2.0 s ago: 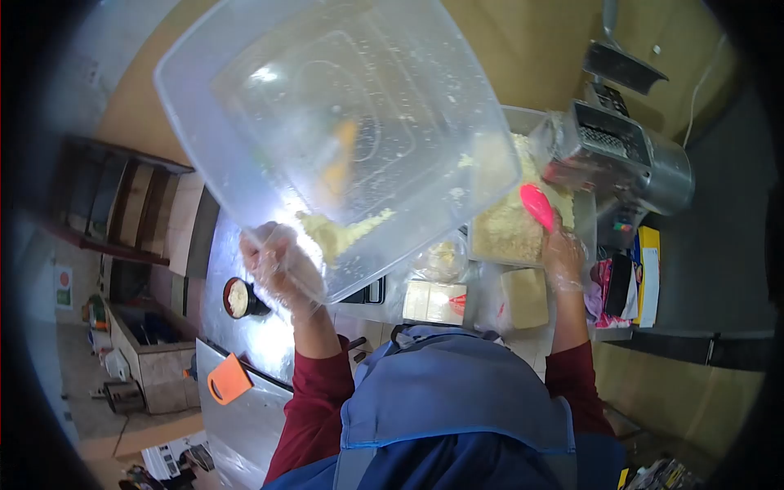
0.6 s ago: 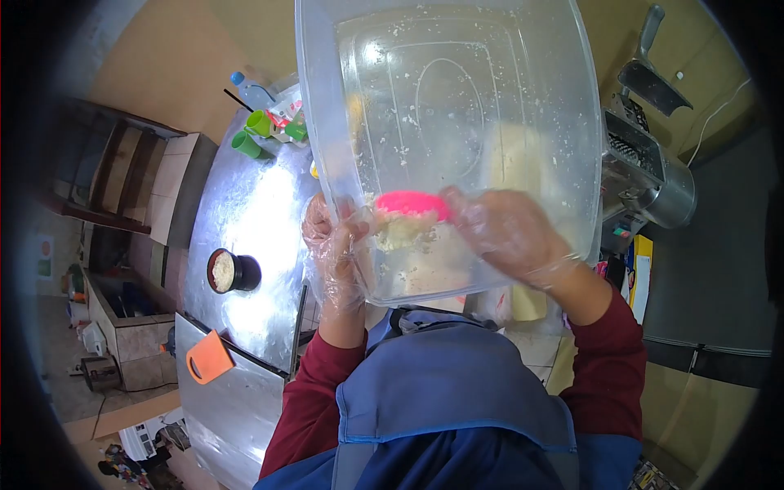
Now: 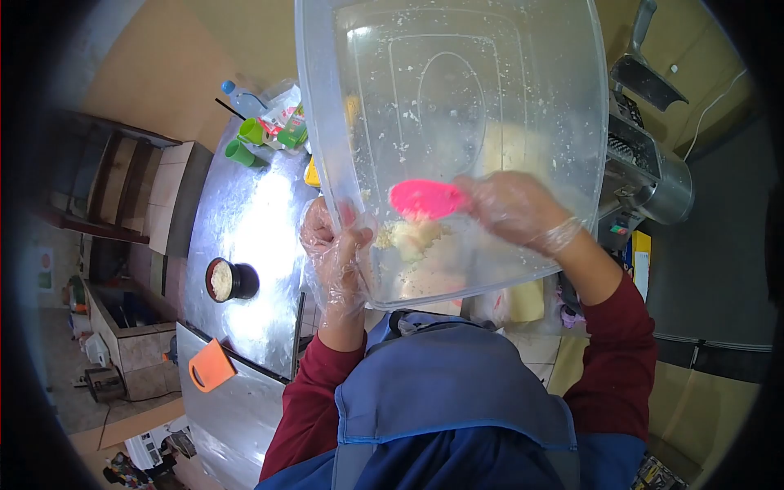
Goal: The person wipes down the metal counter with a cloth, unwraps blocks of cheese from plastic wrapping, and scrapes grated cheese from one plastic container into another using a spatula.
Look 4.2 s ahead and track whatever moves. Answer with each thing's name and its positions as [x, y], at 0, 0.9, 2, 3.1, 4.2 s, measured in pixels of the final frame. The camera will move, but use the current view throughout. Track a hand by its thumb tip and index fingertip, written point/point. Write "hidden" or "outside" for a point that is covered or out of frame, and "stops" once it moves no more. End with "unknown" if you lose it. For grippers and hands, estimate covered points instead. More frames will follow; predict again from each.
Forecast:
large clear plastic container: [451, 132] [448, 120] [447, 115] [442, 90] [486, 65]
pink plastic spoon: [431, 198] [434, 197] [396, 180] [463, 51] [553, 25]
small clump of grated cheese: [413, 234] [406, 223] [401, 226] [431, 200] [455, 189]
left hand: [353, 230]/[344, 210] [356, 224]/[343, 209] [358, 235]/[338, 215] [371, 235]/[337, 244] [419, 234]/[378, 251]
right hand: [467, 209]/[472, 196] [466, 209]/[471, 196] [442, 190]/[430, 163] [514, 130]/[505, 75] [561, 72]/[576, 17]

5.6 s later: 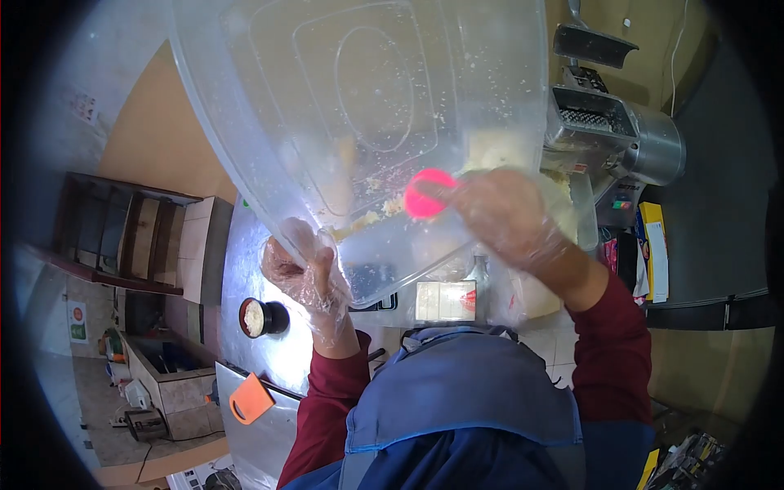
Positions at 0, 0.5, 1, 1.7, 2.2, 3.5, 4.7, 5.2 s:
large clear plastic container: [374, 120] [373, 112] [394, 107] [395, 108] [382, 100] [411, 77] [426, 76] [429, 76]
pink plastic spoon: [431, 194] [422, 170] [370, 194] [399, 175] [416, 119] [463, 191] [513, 37] [465, 127]
small clump of grated cheese: [390, 208] [408, 196] [476, 158] [503, 139] [439, 171] [486, 127] [492, 132] [466, 149]
left hand: [328, 245]/[301, 253] [333, 236]/[307, 235] [342, 229]/[316, 211] [348, 226]/[328, 216] [350, 217]/[325, 237] [396, 198]/[376, 223] [404, 218]/[386, 233] [411, 190]/[394, 207]
right hand: [451, 213]/[416, 194] [440, 188]/[425, 165] [379, 213]/[376, 246] [411, 193]/[424, 199] [449, 139]/[413, 109] [469, 208]/[445, 192] [527, 67]/[505, 40] [477, 135]/[453, 119]

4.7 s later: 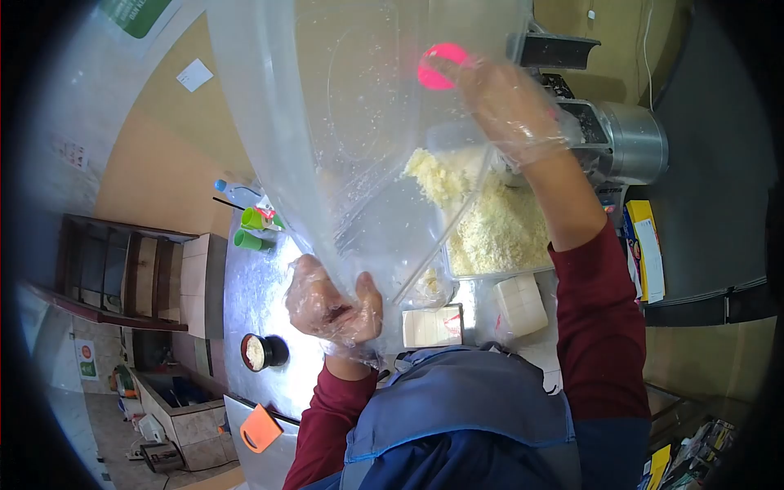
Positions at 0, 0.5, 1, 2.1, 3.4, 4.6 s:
large clear plastic container: [361, 129] [361, 130] [385, 112] [401, 109] [411, 110] [409, 122]
pink plastic spoon: [445, 67] [418, 166] [442, 159] [507, 210] [515, 210] [515, 210]
left hand: [354, 273]/[339, 289] [356, 249]/[341, 266] [388, 228]/[375, 240] [403, 227]/[382, 219] [410, 233]/[388, 228] [411, 246]/[389, 240]
right hand: [473, 92]/[448, 66] [438, 166]/[414, 152] [477, 171]/[451, 143] [528, 234]/[511, 201] [427, 163]/[423, 158] [440, 171]/[433, 159]

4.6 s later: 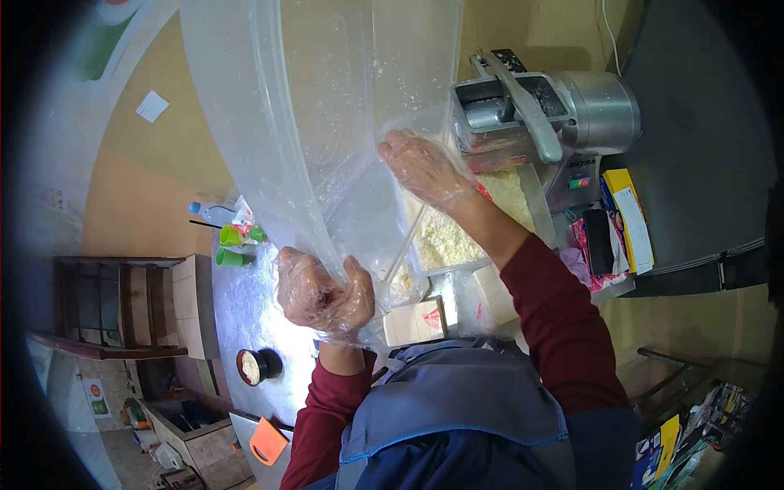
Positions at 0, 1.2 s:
large clear plastic container: [333, 129] [189, 332]
left hand: [351, 255]/[330, 252] [203, 415]/[201, 404]
right hand: [392, 168]/[384, 157] [498, 136]/[482, 117]

